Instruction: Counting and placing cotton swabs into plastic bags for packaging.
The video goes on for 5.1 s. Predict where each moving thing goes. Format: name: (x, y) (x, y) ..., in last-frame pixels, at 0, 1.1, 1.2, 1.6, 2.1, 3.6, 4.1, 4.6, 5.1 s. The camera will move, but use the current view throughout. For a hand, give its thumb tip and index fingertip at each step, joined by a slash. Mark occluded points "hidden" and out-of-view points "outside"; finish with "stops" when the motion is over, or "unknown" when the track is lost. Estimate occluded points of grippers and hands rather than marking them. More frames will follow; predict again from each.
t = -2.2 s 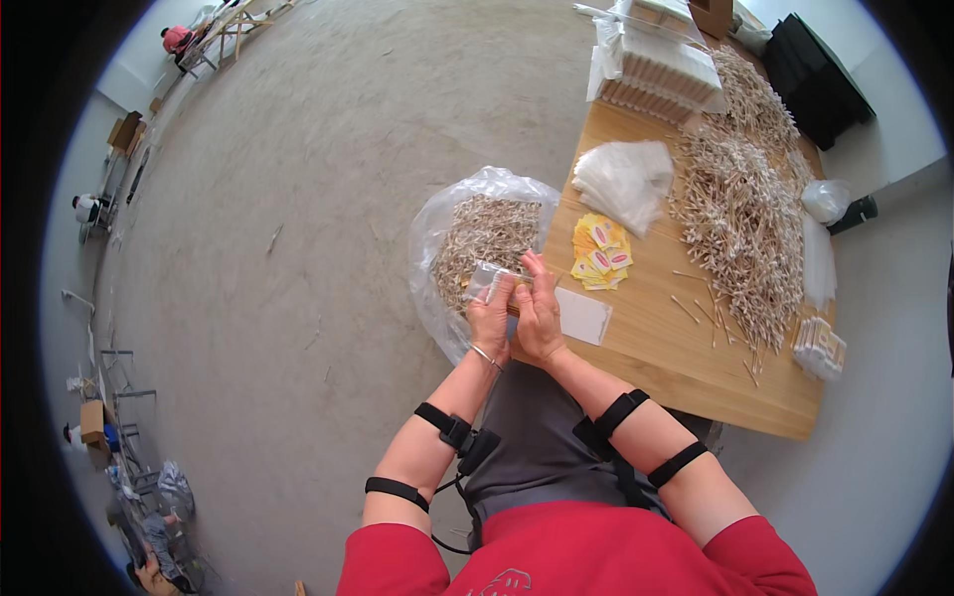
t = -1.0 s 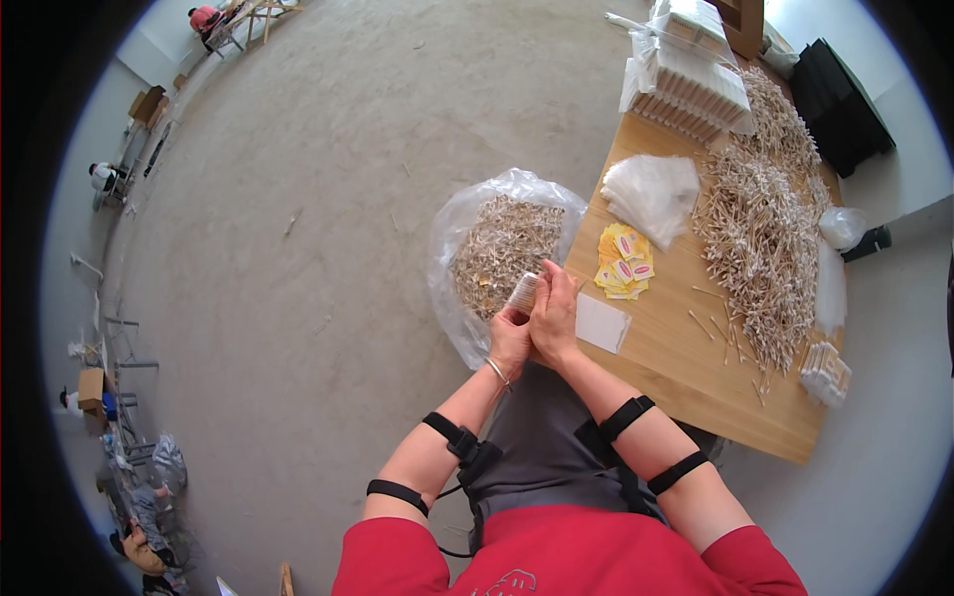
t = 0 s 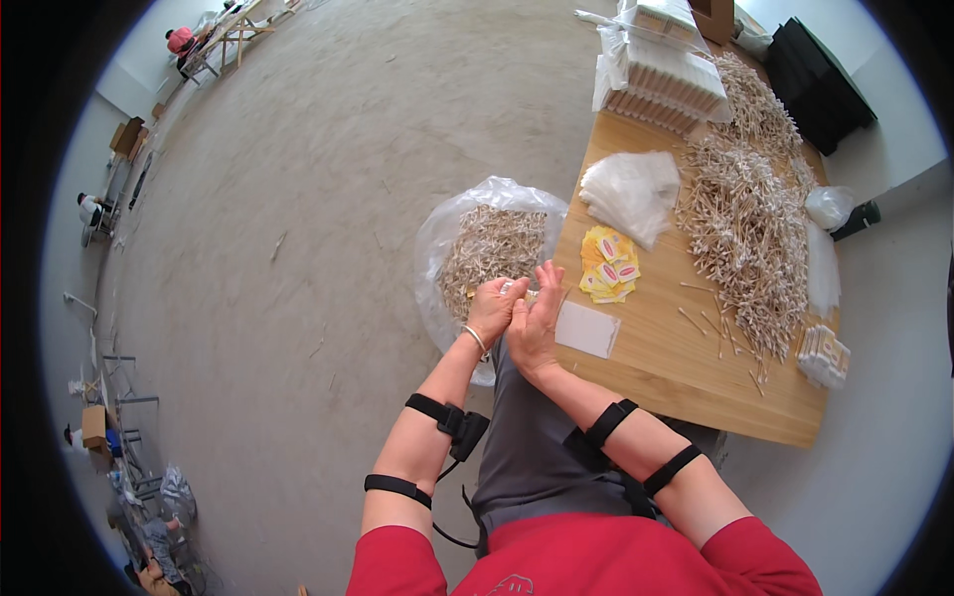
small labelled pack of cotton swabs: (520, 294) (614, 359) (621, 371) (642, 374) (636, 382) (642, 361) stops
left hand: (525, 279)/(525, 292) (632, 380)/(641, 363) (635, 403)/(647, 388) (650, 395)/(657, 384) (632, 398)/(642, 391) (644, 359)/(642, 347) (642, 361)/(640, 359) (636, 370)/(639, 353) (636, 361)/(636, 357)
right hand: (522, 301)/(537, 268) (620, 345)/(626, 336) (621, 372)/(626, 354) (657, 391)/(664, 365) (664, 392)/(673, 390) (657, 361)/(658, 361) (650, 361)/(650, 363) (650, 377)/(653, 356) (658, 363)/(652, 362)

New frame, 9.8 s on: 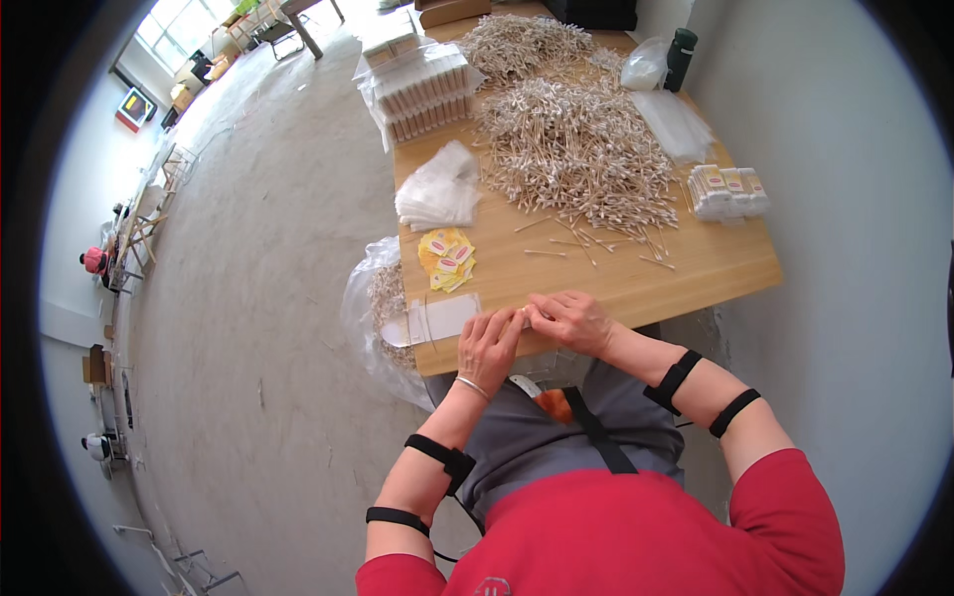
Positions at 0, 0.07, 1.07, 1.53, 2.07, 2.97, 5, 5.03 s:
small labelled pack of cotton swabs: (526, 317) (527, 314) (525, 312) (533, 306) (548, 309) (557, 286) (758, 237) (758, 237)
left hand: (513, 329)/(522, 313) (514, 326)/(521, 312) (510, 307)/(510, 306) (518, 297)/(514, 295) (520, 307)/(520, 303) (524, 306)/(511, 268) (527, 366)/(508, 301) (522, 370)/(502, 305)
right hand: (543, 321)/(535, 313) (543, 319)/(535, 310) (529, 303)/(529, 305) (532, 299)/(539, 294) (543, 311)/(549, 306) (557, 261)/(551, 271) (717, 238)/(719, 234) (684, 228)/(684, 222)

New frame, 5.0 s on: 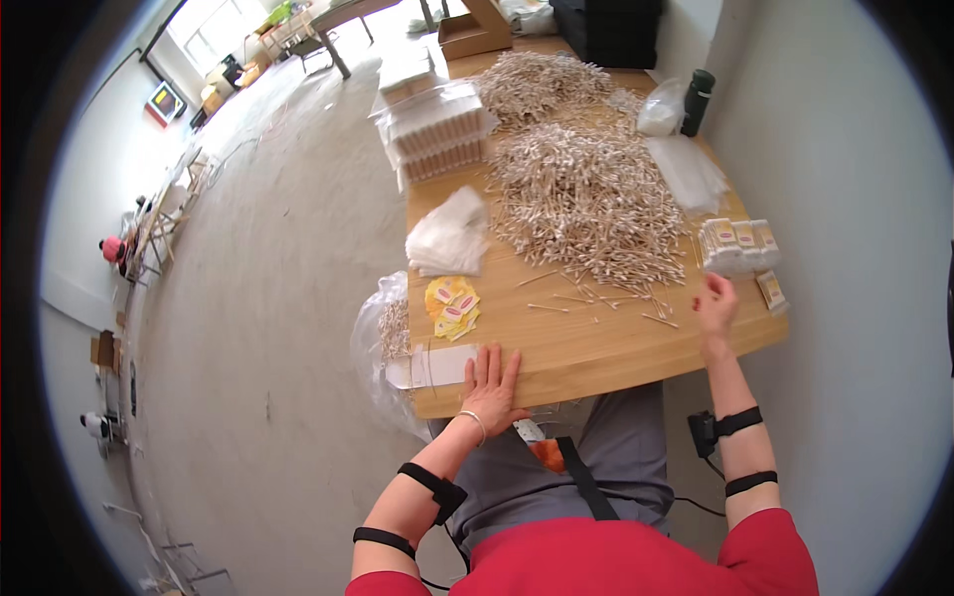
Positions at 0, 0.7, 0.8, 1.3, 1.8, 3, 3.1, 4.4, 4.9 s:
small empty clear plastic bag: hidden hidden (480, 242) (431, 322) (390, 351) (365, 364) (372, 370) (403, 381) (410, 365)
left hand: (527, 416)/(512, 353) (545, 423)/(534, 357) unknown
right hand: (699, 281)/(700, 275) (504, 257)/(502, 253) (505, 255)/(503, 252) (456, 339)/(466, 337) (418, 354)/(427, 349) (399, 364)/(404, 362) (401, 361)/(406, 360) (448, 353)/(436, 336) (620, 302)/(630, 284)

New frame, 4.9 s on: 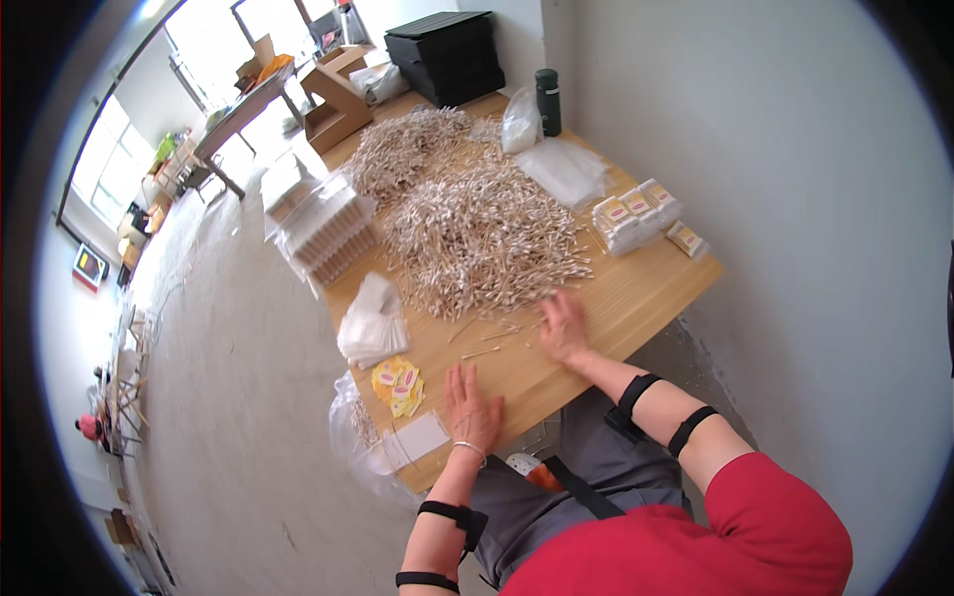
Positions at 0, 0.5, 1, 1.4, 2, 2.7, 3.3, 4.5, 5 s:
large loose pile of cotton swabs: (484, 238) (476, 248) (467, 255) (469, 256) (469, 256) (469, 256) (467, 258) (456, 263) (466, 269)
left hand: (495, 400)/(469, 366) (503, 381)/(472, 354) stops
right hand: (539, 322)/(541, 302) (545, 224)/(572, 218) (514, 247)/(512, 234) (552, 199)/(572, 191) (561, 192)/(570, 179) (563, 189)/(566, 191) (521, 221)/(519, 212) (468, 264)/(453, 257) (494, 321)/(476, 318)

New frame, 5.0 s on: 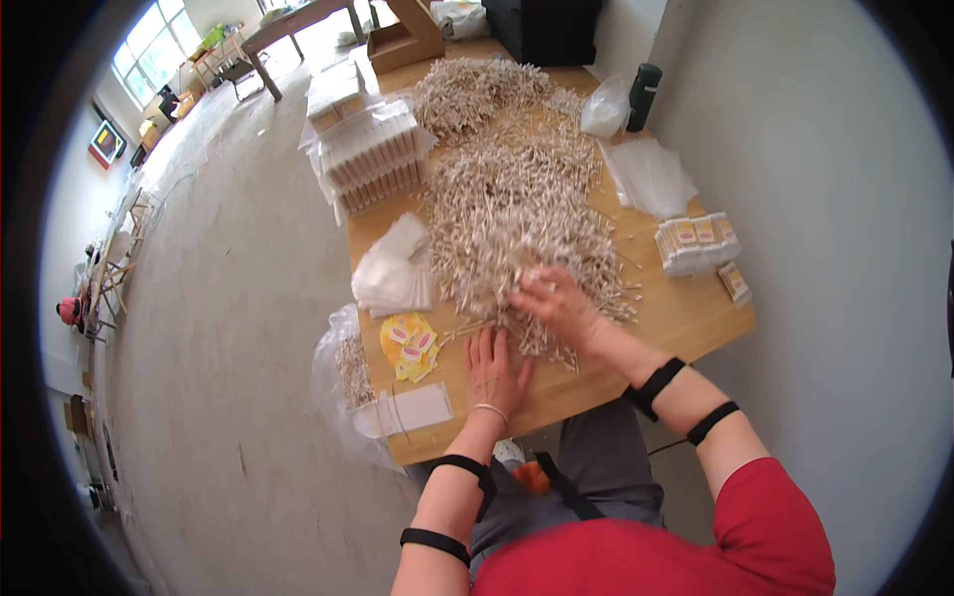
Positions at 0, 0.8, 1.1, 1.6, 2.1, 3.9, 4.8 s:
small bunch of cotton swabs: hidden (501, 332) (489, 329) (510, 345) (513, 374) (503, 366) (510, 366)
left hand: (529, 360)/(503, 328) (501, 342)/(475, 318) (484, 343)/(475, 324) (504, 355)/(497, 337) (510, 382)/(511, 370) (503, 375)/(490, 349) (508, 378)/(498, 355)
right hand: (535, 305)/(517, 296) (545, 349)/(538, 326) (550, 331)/(551, 325) (558, 327)/(558, 320) (552, 342)/(544, 337) (513, 351)/(511, 347) (542, 328)/(539, 326)

